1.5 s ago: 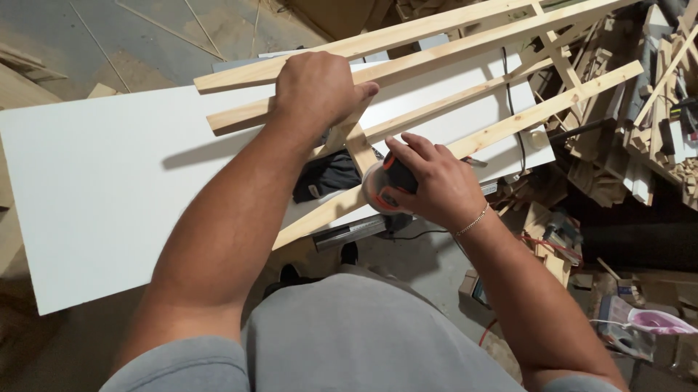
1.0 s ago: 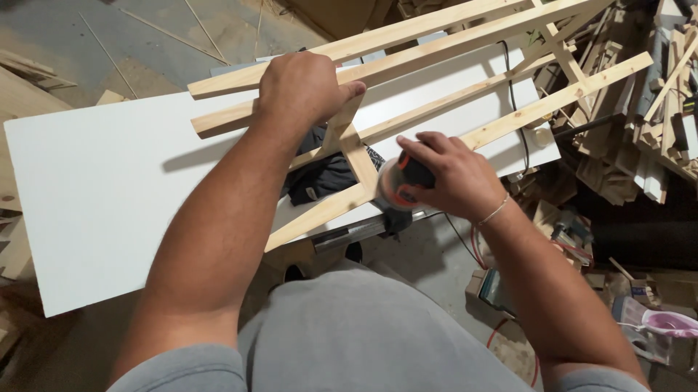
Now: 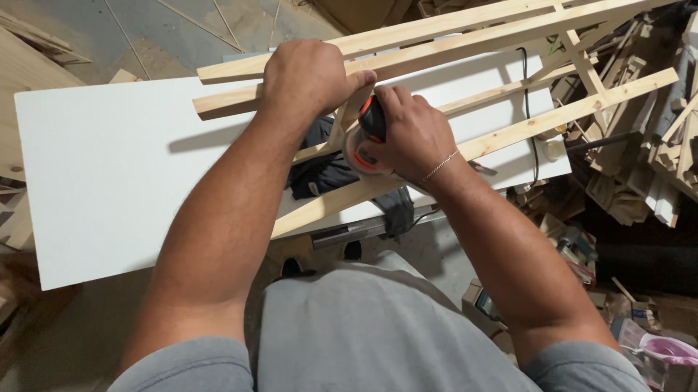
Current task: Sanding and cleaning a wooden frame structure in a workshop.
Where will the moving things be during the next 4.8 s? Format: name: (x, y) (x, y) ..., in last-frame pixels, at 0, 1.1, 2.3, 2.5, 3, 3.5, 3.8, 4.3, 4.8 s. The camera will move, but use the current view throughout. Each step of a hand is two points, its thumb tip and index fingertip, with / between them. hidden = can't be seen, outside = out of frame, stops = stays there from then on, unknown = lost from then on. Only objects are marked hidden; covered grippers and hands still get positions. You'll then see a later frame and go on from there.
black and orange orbital sander: (369, 135) (388, 147) (373, 138) (377, 132) (391, 169) (373, 180) (409, 170) (377, 173) (358, 147)
left hand: (376, 74)/(325, 80) (378, 75)/(329, 81) (379, 74)/(332, 80) (380, 74)/(331, 82) (370, 84)/(335, 80) (370, 86)/(331, 80) (370, 87)/(332, 81) (380, 72)/(330, 79) (378, 73)/(330, 79)
right hand: (370, 147)/(377, 99) (383, 164)/(402, 112) (370, 147)/(390, 106) (370, 147)/(393, 100) (386, 185)/(406, 137) (374, 200)/(385, 147) (403, 190)/(419, 136) (376, 192)/(387, 135) (359, 167)/(364, 106)

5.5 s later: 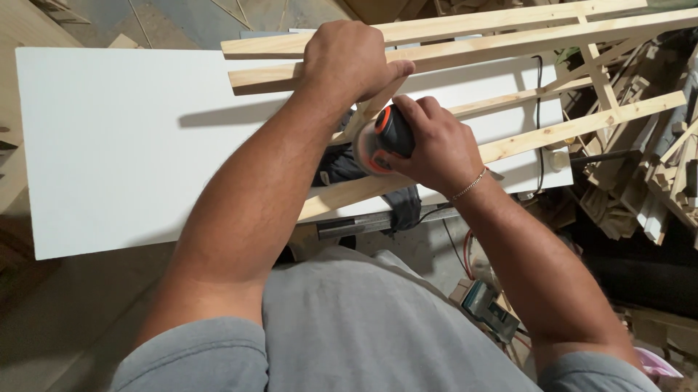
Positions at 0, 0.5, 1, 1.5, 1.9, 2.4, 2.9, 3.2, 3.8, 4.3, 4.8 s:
black and orange orbital sander: (385, 140) (386, 140) (386, 151) (394, 146) (392, 144) (389, 155) (410, 150) (413, 144) (415, 149) (432, 126) (450, 160)
right hand: (384, 160)/(397, 101) (383, 161)/(397, 103) (386, 170)/(396, 112) (392, 166)/(407, 109) (391, 165)/(406, 108) (388, 175)/(402, 116) (408, 166)/(427, 111) (408, 160)/(429, 108) (411, 165)/(431, 111) (430, 144)/(451, 98) (444, 178)/(462, 117)

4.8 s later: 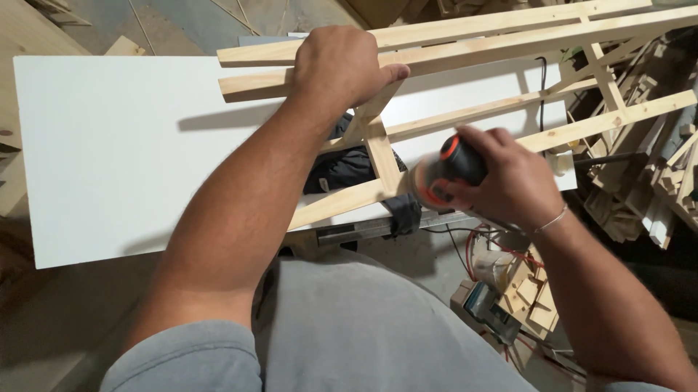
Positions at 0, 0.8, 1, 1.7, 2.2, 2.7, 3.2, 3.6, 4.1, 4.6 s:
black and orange orbital sander: (447, 171) (409, 187) (406, 182) (404, 191) (403, 192) (384, 197) (309, 227) (333, 209) (448, 167) (408, 169)
left hand: (411, 71)/(356, 69) (410, 76)/(361, 76) (410, 76)/(363, 78) (410, 79)/(363, 81) (410, 79)/(358, 85) (410, 81)/(360, 81) (410, 80)/(356, 78) stops
right hand: (442, 190)/(460, 126) (408, 205)/(412, 149) (405, 204)/(409, 149) (403, 208)/(404, 154) (406, 209)/(404, 156) (385, 215)/(385, 161) (293, 246)/(295, 201) (325, 225)/(332, 179) (440, 182)/(466, 129) (410, 185)/(421, 127)

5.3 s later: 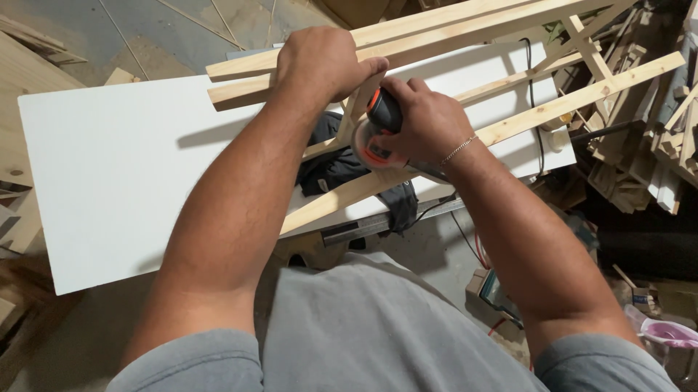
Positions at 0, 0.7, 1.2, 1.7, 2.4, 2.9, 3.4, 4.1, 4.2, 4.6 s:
black and orange orbital sander: (380, 128) (405, 160) (385, 145) (377, 146) (386, 144) (383, 151) (362, 158) (398, 153) (390, 157) (371, 165)
right hand: (379, 144)/(383, 85) (409, 174)/(409, 120) (389, 161)/(384, 104) (380, 162)/(374, 108) (389, 162)/(385, 107) (384, 167)/(380, 112) (368, 177)/(358, 122) (401, 170)/(396, 114) (394, 173)/(389, 120) (374, 182)/(367, 128)

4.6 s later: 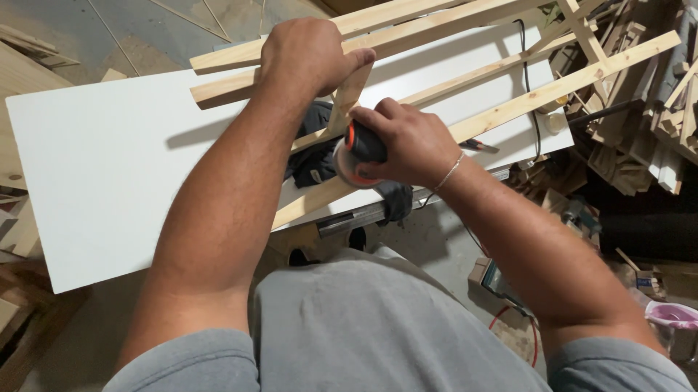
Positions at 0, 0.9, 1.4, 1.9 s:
black and orange orbital sander: (360, 154) (409, 138) (393, 154) (327, 169)
right hand: (364, 171)/(354, 116) (411, 153)/(415, 96) (391, 171)/(390, 112) (331, 187)/(319, 134)

